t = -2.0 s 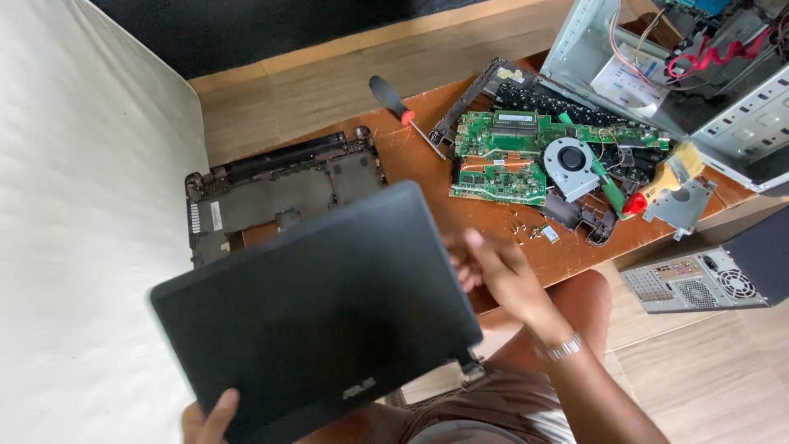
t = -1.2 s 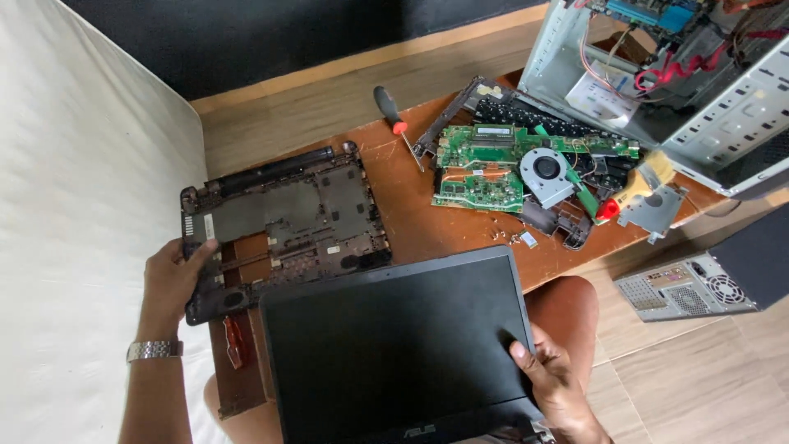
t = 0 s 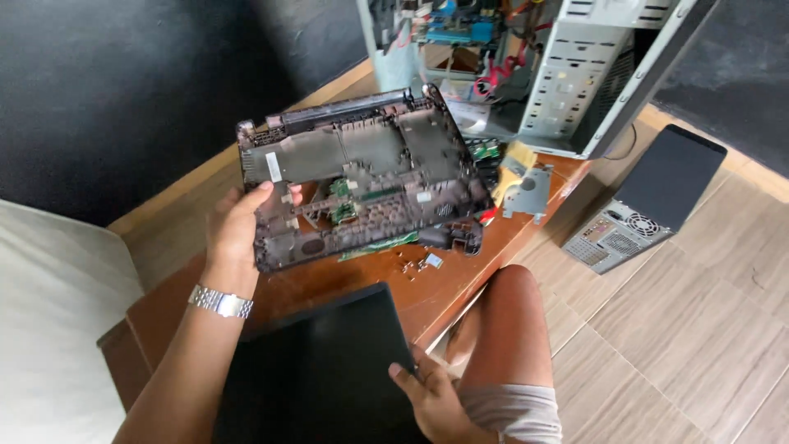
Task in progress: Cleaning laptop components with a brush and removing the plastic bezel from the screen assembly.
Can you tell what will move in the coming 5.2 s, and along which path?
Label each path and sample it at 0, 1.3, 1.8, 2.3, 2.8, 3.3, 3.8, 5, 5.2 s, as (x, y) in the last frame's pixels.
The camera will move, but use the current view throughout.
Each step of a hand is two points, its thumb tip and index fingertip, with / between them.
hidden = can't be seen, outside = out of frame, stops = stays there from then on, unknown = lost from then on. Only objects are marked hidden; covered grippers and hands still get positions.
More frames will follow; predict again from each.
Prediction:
black ASUS laptop screen assembly: (314, 382) (320, 377) (313, 376) (310, 370) (310, 369) (316, 370) (309, 356) (296, 372) (349, 359)
laptop bottom case: (360, 176) (555, 63) (515, 71) (491, 78) (491, 116) stops
left hand: (272, 182)/(280, 173) (342, 217)/(349, 192) (300, 410)/(327, 384) (362, 429)/(355, 400) (355, 427)/(359, 399) outside/(364, 393) (334, 430)/(343, 371) (261, 313)/(251, 281) (251, 304)/(244, 282)
right hand: (394, 365)/(388, 340) (632, 100)/(646, 92) (575, 99)/(583, 91) (562, 89)/(585, 114) (567, 159)/(595, 135) (478, 335)/(481, 319) (444, 348)/(430, 371) (438, 365)/(434, 405) (462, 424)/(444, 426)

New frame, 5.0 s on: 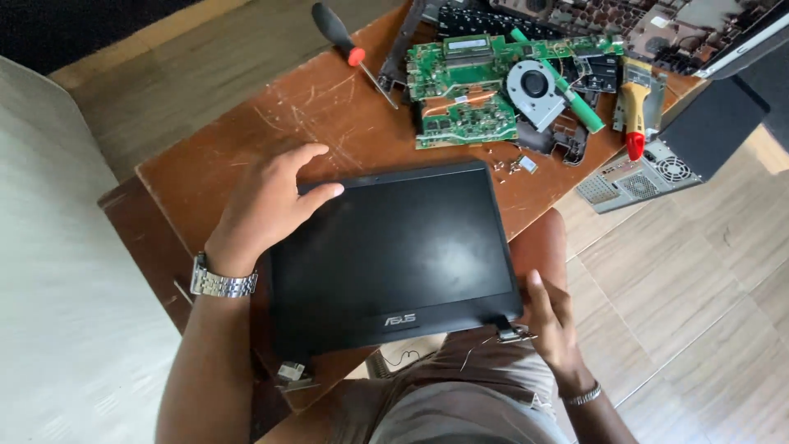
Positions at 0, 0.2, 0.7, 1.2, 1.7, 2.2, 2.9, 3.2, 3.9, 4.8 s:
black ASUS laptop screen assembly: (388, 259) (396, 257) (397, 263) (384, 253) (398, 240) (389, 226) (381, 215) (380, 215) (349, 232) (351, 229)
left hand: (336, 189)/(323, 148) (321, 177)/(311, 150) (376, 62)/(346, 89) (462, 185)/(437, 170) (466, 268)/(480, 200) (487, 275)/(477, 246) (474, 276)/(468, 251) (483, 288)/(465, 251) (462, 317)/(451, 232) (458, 312)/(451, 234)
right hand: (531, 270)/(513, 309) (512, 328)/(493, 328) (500, 326)/(518, 311) (532, 298)/(513, 299) (516, 319)/(511, 311) (478, 306)/(476, 303) (479, 306)/(468, 304) (494, 299)/(492, 286) (490, 309)/(460, 297) (487, 311)/(463, 297)

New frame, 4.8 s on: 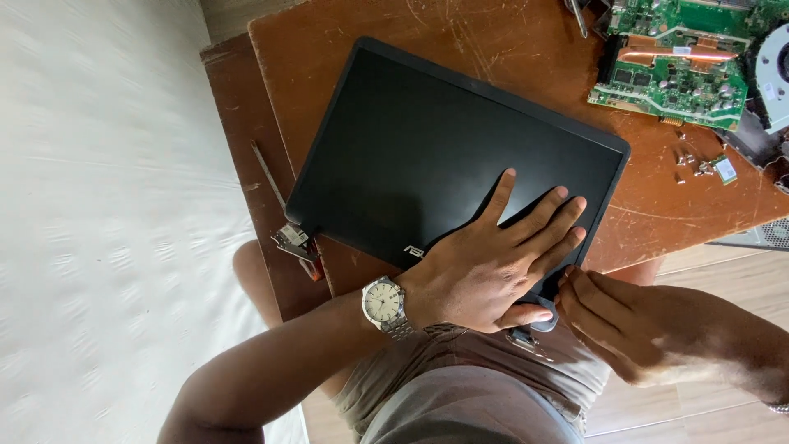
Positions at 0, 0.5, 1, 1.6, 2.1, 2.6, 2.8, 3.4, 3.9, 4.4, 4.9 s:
black ASUS laptop screen assembly: (456, 179) (457, 178) (456, 179) (449, 173) (432, 195) (433, 184) (435, 182) (442, 179) (448, 174) (440, 176) (420, 169)
left hand: (551, 319)/(584, 229) (551, 319)/(582, 230) (550, 319)/(585, 231) (549, 319)/(586, 235) (563, 314)/(580, 226) (540, 312)/(561, 262) (530, 315)/(526, 294) (518, 310)/(515, 298) (547, 326)/(520, 300) (518, 339)/(511, 287) (506, 354)/(498, 287)
right hand: (582, 329)/(558, 302) (578, 331)/(560, 300) (585, 316)/(556, 299) (577, 307)/(571, 294) (580, 312)/(573, 307) (538, 324)/(527, 313) (515, 324)/(500, 316) (516, 318)/(498, 322) (536, 312)/(518, 310) (527, 291)/(534, 305) (504, 298)/(503, 292)

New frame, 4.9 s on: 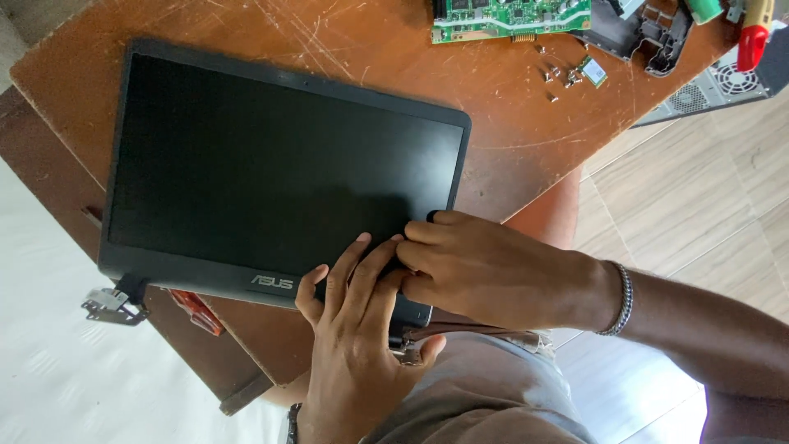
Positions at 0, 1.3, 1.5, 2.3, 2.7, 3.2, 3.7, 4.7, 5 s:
black ASUS laptop screen assembly: (284, 183) (297, 151) (296, 153) (295, 134) (300, 141) (296, 140) (300, 141) (299, 150) (307, 154)
left hand: (439, 339)/(407, 278) (391, 324)/(404, 306) (417, 305)/(401, 305) (393, 301)/(394, 307) (409, 295)/(396, 297) (413, 301)/(399, 297) (422, 304)/(405, 296) (491, 351)/(467, 296) (487, 345)/(489, 299)
right hand: (419, 286)/(416, 279) (403, 293)/(424, 278) (398, 291)/(418, 278) (396, 281)/(412, 274) (402, 281)/(411, 274) (405, 267)/(429, 269) (425, 247)/(442, 255) (431, 246)/(460, 260) (422, 284)/(457, 262)

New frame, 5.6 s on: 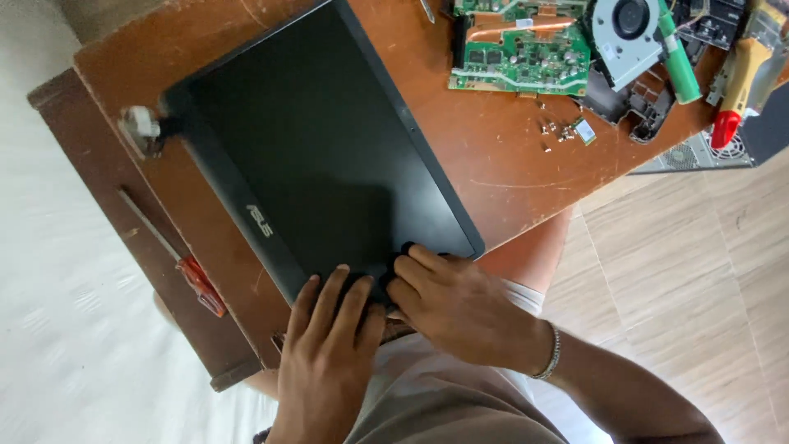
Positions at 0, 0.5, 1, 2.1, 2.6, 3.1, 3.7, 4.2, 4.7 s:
left hand: (374, 314)/(377, 312) (376, 309)/(376, 317) (413, 315)/(388, 311) (418, 285)/(414, 279) (425, 292)/(415, 291) (409, 286)/(414, 287) (415, 309)/(405, 301) (424, 313)/(409, 302) (410, 301)/(412, 300)
right hand: (381, 305)/(411, 301) (387, 296)/(398, 294) (426, 267)/(436, 270) (426, 267)/(439, 269) (441, 262)/(448, 266) (449, 254)/(453, 265) (472, 289)/(478, 257) (470, 282)/(477, 251) (469, 277)/(471, 254)

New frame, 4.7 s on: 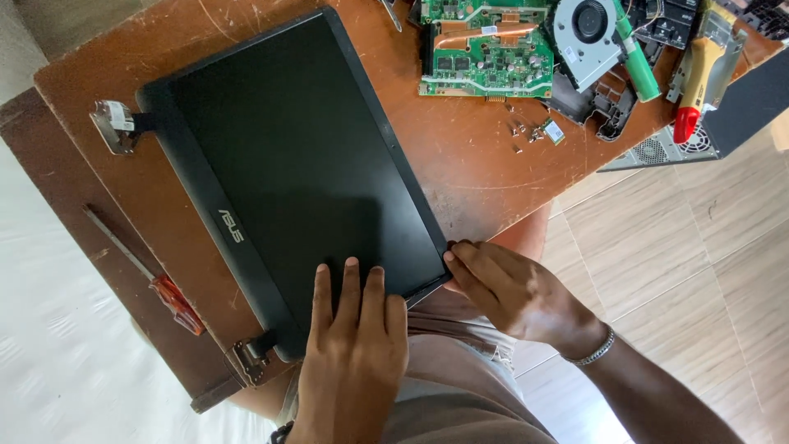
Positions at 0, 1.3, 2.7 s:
black ASUS laptop screen assembly: (295, 183) (272, 230) (318, 238)
left hand: (389, 307)/(392, 307) (142, 328)/(82, 306) (304, 380)/(274, 355)
right hand: (447, 280)/(447, 257) (350, 347)/(342, 308) (315, 350)/(320, 335)

